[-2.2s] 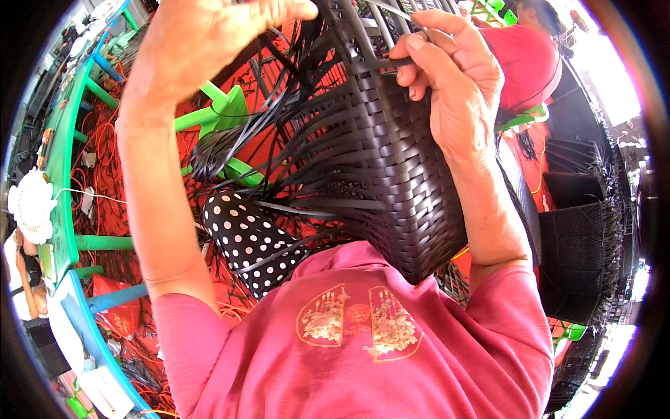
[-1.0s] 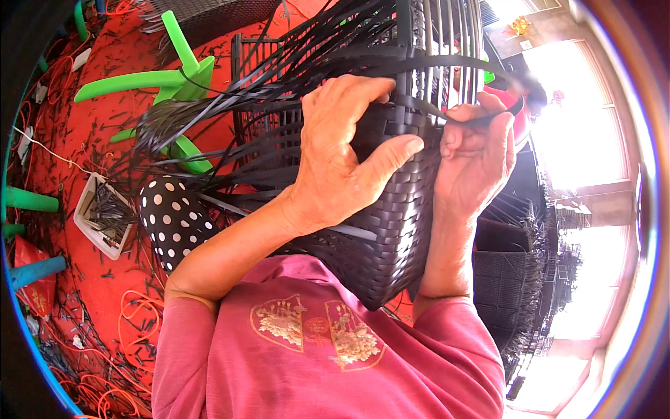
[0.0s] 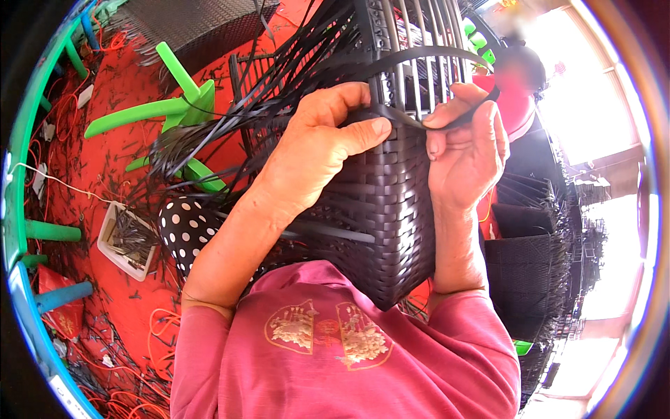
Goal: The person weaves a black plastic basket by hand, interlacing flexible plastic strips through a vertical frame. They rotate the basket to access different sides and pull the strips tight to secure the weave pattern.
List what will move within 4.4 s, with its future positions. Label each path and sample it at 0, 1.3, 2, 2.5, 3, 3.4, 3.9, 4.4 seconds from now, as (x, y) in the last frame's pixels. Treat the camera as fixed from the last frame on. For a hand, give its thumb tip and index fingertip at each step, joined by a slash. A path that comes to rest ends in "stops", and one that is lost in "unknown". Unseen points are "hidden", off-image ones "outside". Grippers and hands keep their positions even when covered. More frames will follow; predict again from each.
black woven plastic basket: (387, 152) (395, 171) (389, 163) (397, 169) (400, 172) (403, 167) (409, 167) (402, 168)
long black plastic strip: (476, 61) (465, 101) (460, 83) (466, 102) (465, 102) (464, 100) (463, 109) (465, 109)
left hand: (390, 119)/(399, 110) (360, 95)/(377, 97) (374, 110)/(391, 113) (375, 112)/(394, 109) (381, 125)/(390, 109) (381, 121)/(390, 104) (386, 122)/(391, 102) (389, 129)/(394, 106)
right hand: (500, 106)/(455, 83) (452, 121)/(441, 96) (457, 104)/(442, 84) (457, 106)/(442, 87) (455, 113)/(445, 93) (457, 114)/(446, 94) (455, 118)/(444, 100) (457, 120)/(446, 96)

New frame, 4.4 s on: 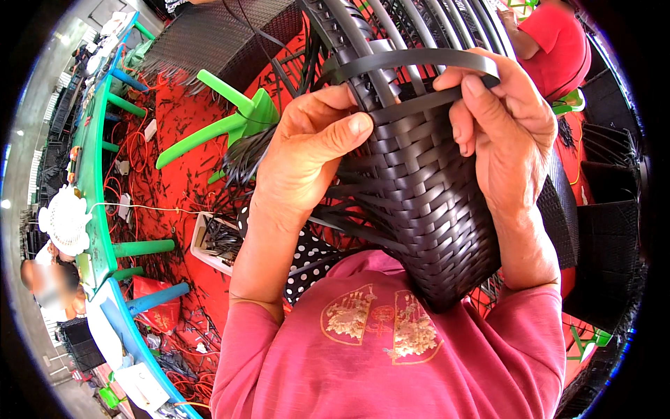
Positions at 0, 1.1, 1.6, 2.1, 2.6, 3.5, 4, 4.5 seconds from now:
black woven plastic basket: (414, 155) (407, 148) (415, 158) (427, 166) (447, 158) (446, 140) (450, 133) (443, 132)
long black plastic strip: (471, 61) (487, 73) (485, 60) (491, 59) (448, 72) (448, 21) (521, 92) (511, 40)
left hand: (370, 120)/(390, 86) (353, 105)/(382, 82) (358, 112)/(387, 87) (379, 118)/(395, 91) (374, 94)/(387, 92) (350, 78)/(360, 75) (349, 65)/(360, 63) (351, 72)/(365, 64)
right hand: (469, 78)/(449, 52) (498, 99)/(475, 35) (493, 79)/(470, 49) (489, 77)/(469, 55) (477, 51)/(459, 26) unknown

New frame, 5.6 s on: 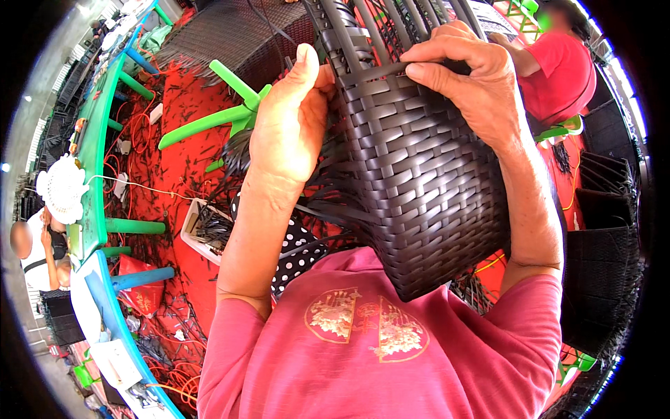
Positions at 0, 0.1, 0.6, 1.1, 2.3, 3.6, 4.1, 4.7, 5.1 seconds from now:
black woven plastic basket: (414, 136) (413, 136) (415, 134) (422, 129) (414, 148) (401, 81) (413, 88) (404, 85) (419, 93)
long black plastic strip: (398, 69) (398, 70) (398, 73) (402, 76) (402, 78) (375, 16) (384, 21) (388, 29) (399, 40)
left hand: (286, 44)/(353, 52) (287, 43)/(354, 50) (339, 62)/(369, 71) (372, 74)/(376, 78) (336, 84)/(365, 78) (349, 52)/(357, 26) (361, 57)/(368, 30) (333, 37)/(360, 39) (363, 43)/(376, 46)
right hand: (412, 73)/(410, 60) (413, 74)/(412, 61) (415, 78)/(414, 64) (417, 81)/(418, 66) (422, 83)/(419, 68) (393, 19)/(392, 13) (402, 24)/(403, 16) (405, 37)/(403, 25) (415, 45)/(415, 32)

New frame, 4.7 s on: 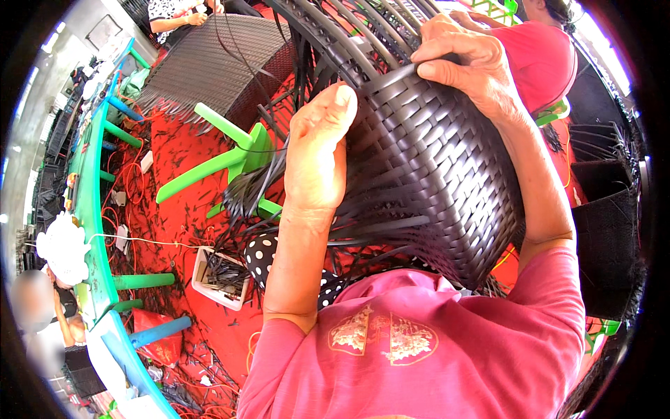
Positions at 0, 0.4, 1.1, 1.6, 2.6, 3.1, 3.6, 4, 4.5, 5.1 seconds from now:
black woven plastic basket: (427, 136) (445, 144) (466, 171) (467, 192) (457, 196) (462, 192) (462, 181) (465, 178) (475, 184) (479, 195)
long black plastic strip: (404, 71) (417, 83) (437, 98) (453, 94) (425, 107) (455, 103) (450, 98) (447, 101) (455, 101) (483, 103)
left hand: (350, 91)/(374, 86) (384, 95)/(396, 96) (378, 113)/(397, 124) (383, 126)/(403, 113) (406, 150)/(415, 128) (379, 133)/(400, 134) (377, 126)/(392, 111) (386, 120)/(401, 128) (390, 118)/(404, 125) (388, 126)/(399, 136)
right hand: (420, 75)/(417, 62) (432, 85)/(429, 69) (455, 99)/(447, 80) (469, 97)/(473, 74) (453, 131)/(471, 101) (475, 105)/(478, 82) (467, 101)/(466, 85) (465, 102)/(465, 87) (472, 104)/(470, 86) (498, 105)/(498, 86)

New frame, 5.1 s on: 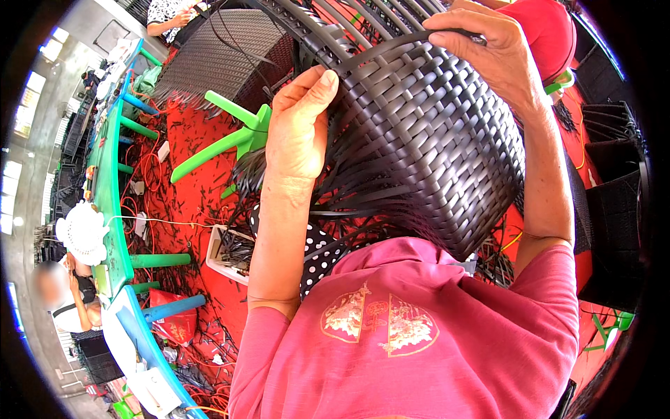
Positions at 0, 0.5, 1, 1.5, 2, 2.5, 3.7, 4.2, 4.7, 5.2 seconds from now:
long black plastic strip: (414, 38) (371, 90) (368, 145) (363, 175) (348, 150) (370, 185) (322, 134) (392, 166) (375, 194) (328, 97)
left hand: (332, 70)/(345, 77) (254, 93)/(261, 70) (326, 173)/(314, 162) (257, 149)/(252, 124) (253, 202)/(256, 196) (397, 229)/(361, 203) (247, 203)/(261, 204) (395, 193)/(391, 188) (352, 202)/(350, 167) (315, 120)/(329, 136)
right hand: (431, 37)/(431, 23) (405, 96)/(396, 70) (414, 87)/(397, 67) (390, 138)/(382, 120) (435, 89)/(418, 67) (380, 174)/(359, 147) (430, 94)/(414, 75) (409, 159)/(390, 149) (403, 180)/(393, 167) (394, 124)/(393, 78)

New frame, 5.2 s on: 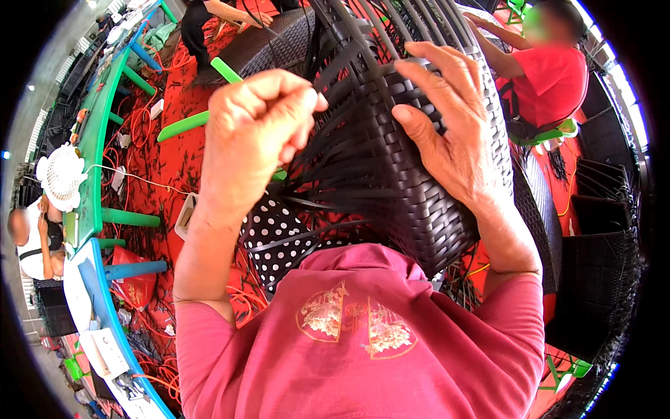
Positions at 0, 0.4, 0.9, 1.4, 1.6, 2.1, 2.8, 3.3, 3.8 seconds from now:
black woven plastic basket: (424, 120) (424, 117) (418, 125) (415, 125) (417, 126) (413, 130) (408, 136) (414, 135) (417, 131)
long black plastic strip: (333, 71) (333, 58) (359, 65) (384, 50) (405, 44) (401, 42) (392, 31) (395, 52) (397, 49)
left hand: (314, 91)/(324, 110) (313, 69)/(296, 97) (347, 66)/(334, 88) (339, 3)/outside (396, 35)/(398, 34) (387, 36)/(393, 32) (376, 39)/(391, 32) (373, 39)/(386, 37) (378, 47)/(391, 47)
right hand: (394, 114)/(403, 68) (385, 111)/(391, 65) (405, 86)/(395, 52) (411, 45)/(412, 45) (427, 37)/(417, 37) (448, 47)/(436, 45) (428, 68)/(412, 46) (434, 57)/(405, 42) (425, 51)/(405, 56)

